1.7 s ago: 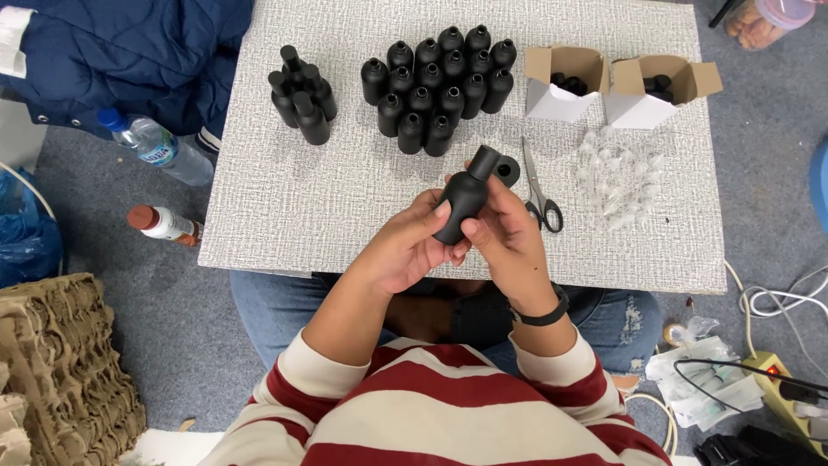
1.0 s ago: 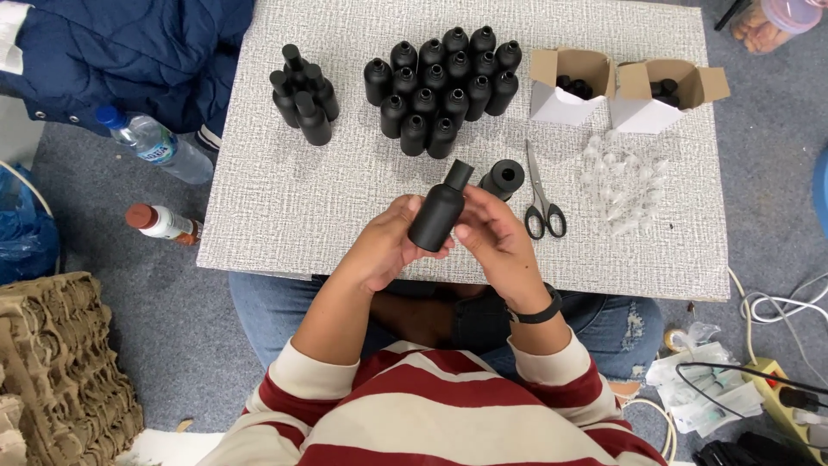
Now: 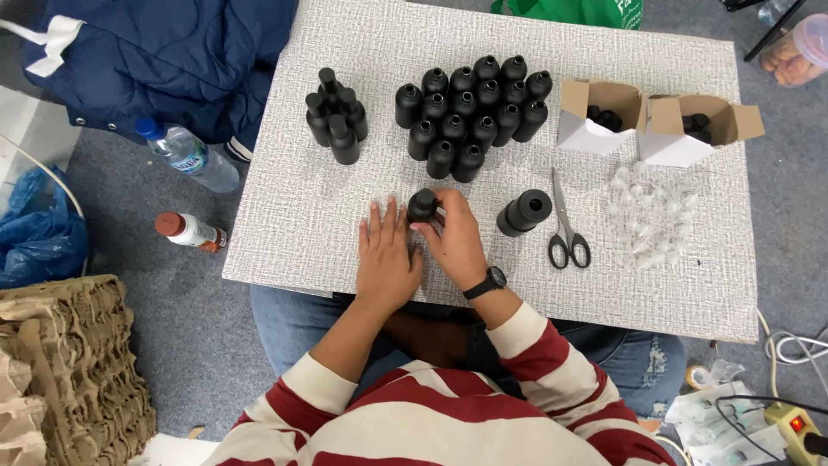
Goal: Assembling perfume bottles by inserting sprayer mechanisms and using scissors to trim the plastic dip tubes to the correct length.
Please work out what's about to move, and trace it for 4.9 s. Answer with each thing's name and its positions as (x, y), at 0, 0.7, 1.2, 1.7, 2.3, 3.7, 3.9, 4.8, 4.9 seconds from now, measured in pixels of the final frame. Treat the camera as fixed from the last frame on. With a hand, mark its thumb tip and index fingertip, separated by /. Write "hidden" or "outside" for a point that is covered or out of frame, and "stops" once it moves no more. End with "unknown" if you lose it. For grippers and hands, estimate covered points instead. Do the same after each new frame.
black capped perfume bottle: (422, 207) (404, 187) (374, 145) (367, 134) (367, 135) (314, 148) stops
left hand: (418, 249)/(402, 208) (418, 248)/(394, 206) (416, 249)/(396, 206) (417, 247)/(398, 208) (418, 248)/(400, 210) (330, 159)/(302, 142) (333, 162)/(303, 145) (412, 207)/(414, 195) (428, 217)/(429, 194)
right hand: (408, 221)/(429, 194) (400, 194)/(400, 171) (373, 150)/(369, 126) (368, 137)/(365, 114) (357, 139)/(375, 113) (376, 260)/(380, 196) (376, 258)/(380, 195) (416, 291)/(410, 240) (456, 299)/(446, 262)

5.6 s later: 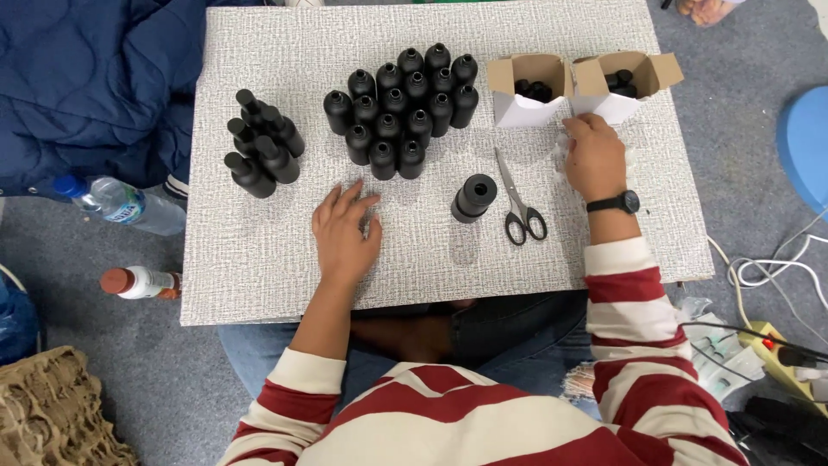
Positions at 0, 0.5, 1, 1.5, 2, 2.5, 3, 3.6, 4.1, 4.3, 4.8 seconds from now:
clear sprayer with dip tube: hidden hidden hidden hidden (635, 134) (639, 130) (538, 177) (534, 195) (515, 207) (516, 207) (481, 225)
left hand: (375, 218)/(377, 201) (374, 218)/(378, 204) (375, 219)/(379, 204) (375, 220)/(379, 204) (376, 221)/(381, 205) (377, 222)/(380, 205) (391, 176)/(399, 156) (450, 124)/(445, 107) (435, 129)/(429, 125) (432, 135)/(423, 131) (424, 138)/(414, 120)
right hand: (574, 141)/(565, 124) (583, 140)/(569, 132) (585, 145)/(572, 138) (610, 146)/(604, 132) (639, 141)/(645, 128) (640, 143)/(650, 131) (550, 189)/(544, 171) (539, 203)/(532, 189) (518, 215)/(509, 194) (509, 224)/(512, 195) (485, 232)/(474, 219)

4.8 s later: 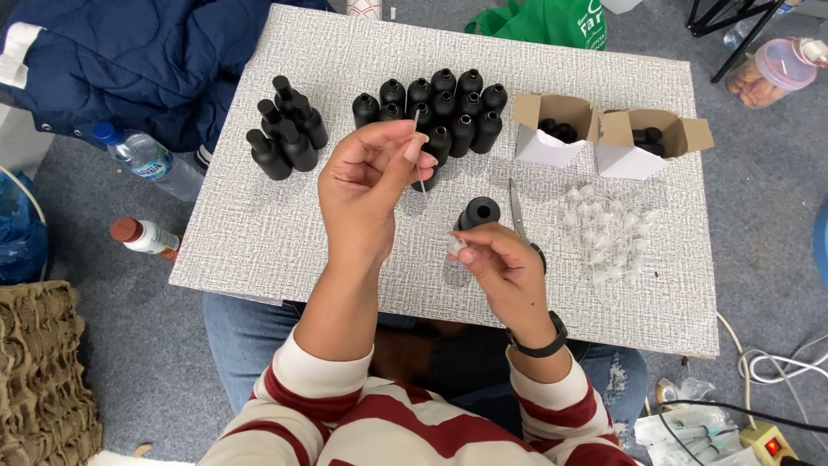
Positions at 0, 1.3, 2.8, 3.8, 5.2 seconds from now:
clear sprayer with dip tube: (455, 241) (438, 210) (443, 185) (426, 215) (433, 190)
black-handled scissors: (520, 227) hidden (547, 223) (487, 225) (428, 224)
left hand: (414, 144)/(408, 126) (433, 203)/(434, 189) (430, 178)/(442, 166) (417, 206)/(421, 193) (420, 194)/(422, 179)
right hand: (461, 250)/(454, 236) (485, 178)/(491, 169) (491, 242)/(500, 224) (436, 267)/(446, 223) (406, 254)/(419, 258)

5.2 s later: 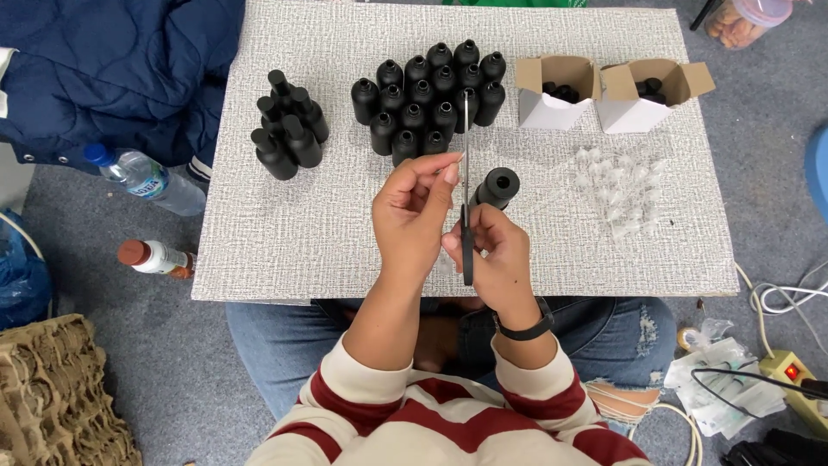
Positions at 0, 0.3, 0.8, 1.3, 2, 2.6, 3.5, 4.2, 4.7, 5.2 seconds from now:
clear sprayer with dip tube: (468, 166) (470, 166) (472, 167) (472, 168) (472, 168) (471, 170) (470, 167) (470, 170) (490, 174) (549, 170)
black-handled scissors: (466, 201) (470, 201) (472, 202) (473, 203) (473, 204) (474, 206) (471, 204) (472, 204) (495, 211) (546, 205)
left hand: (455, 172)/(455, 156) (460, 175)/(460, 157) (468, 179)/(464, 159) (468, 178)/(463, 159) (468, 180)/(463, 161) (467, 181)/(464, 165) (461, 176)/(461, 161) (461, 177)/(465, 165) (484, 181)/(486, 168) (537, 179)/(540, 168)
right hand: (442, 235)/(454, 238) (443, 237)/(456, 241) (450, 237)/(461, 244) (450, 238)/(462, 245) (451, 238)/(465, 248) (452, 239)/(465, 249) (449, 238)/(469, 246) (451, 241)/(473, 250) (472, 242)/(491, 260) (523, 226)/(533, 259)

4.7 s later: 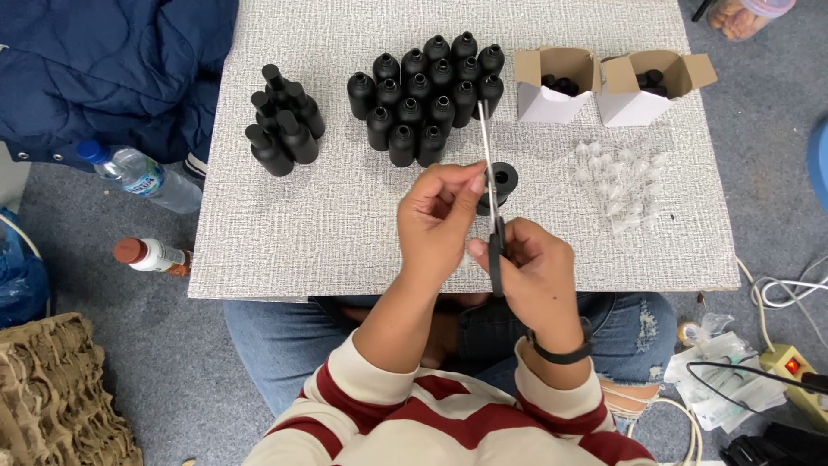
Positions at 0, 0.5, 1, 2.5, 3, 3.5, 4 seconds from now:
clear sprayer with dip tube: (488, 172) (547, 168) (563, 166) (571, 157) stops
black-handled scissors: (493, 210) (545, 203) (556, 200) (556, 189) stops
left hand: (482, 179)/(484, 167) (536, 177)/(539, 166) (551, 173)/(558, 162) (553, 165)/(565, 158) (552, 169)/(563, 161) (551, 171)/(562, 164) (554, 167)/(564, 158)
right hand: (470, 242)/(490, 260) (521, 225)/(533, 258) (531, 218)/(537, 253) (540, 201)/(526, 233) (544, 199)/(525, 232) (543, 200)/(526, 234) (543, 198)/(523, 226)

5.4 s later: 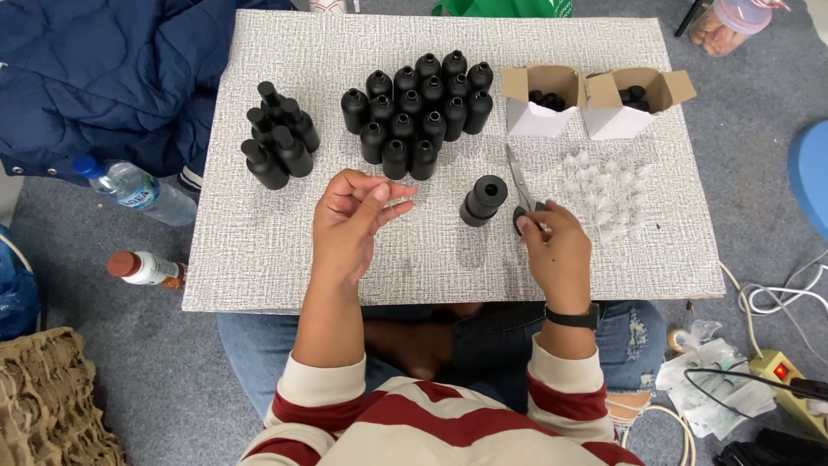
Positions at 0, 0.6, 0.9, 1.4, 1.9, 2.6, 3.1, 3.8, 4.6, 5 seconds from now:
clear sprayer with dip tube: (400, 198) (450, 237) (456, 240) (455, 238) (458, 238) (455, 245) (460, 243) (466, 246) (501, 242) (509, 231)
left hand: (381, 189)/(379, 186) (433, 211)/(427, 212) (417, 199)/(418, 204) (407, 192)/(402, 190) (392, 186)/(391, 193) (446, 230)/(442, 227) (447, 231)/(449, 221) (434, 230)/(428, 208) (387, 195)/(374, 190) (385, 191)/(376, 188)
right hand: (527, 218)/(528, 214) (457, 250)/(454, 240) (465, 246)/(461, 238) (464, 248)/(460, 235) (464, 248)/(463, 236) (458, 250)/(450, 245) (460, 245)/(455, 239) (457, 244)/(457, 236) (479, 246)/(490, 228) (499, 231)/(505, 219)

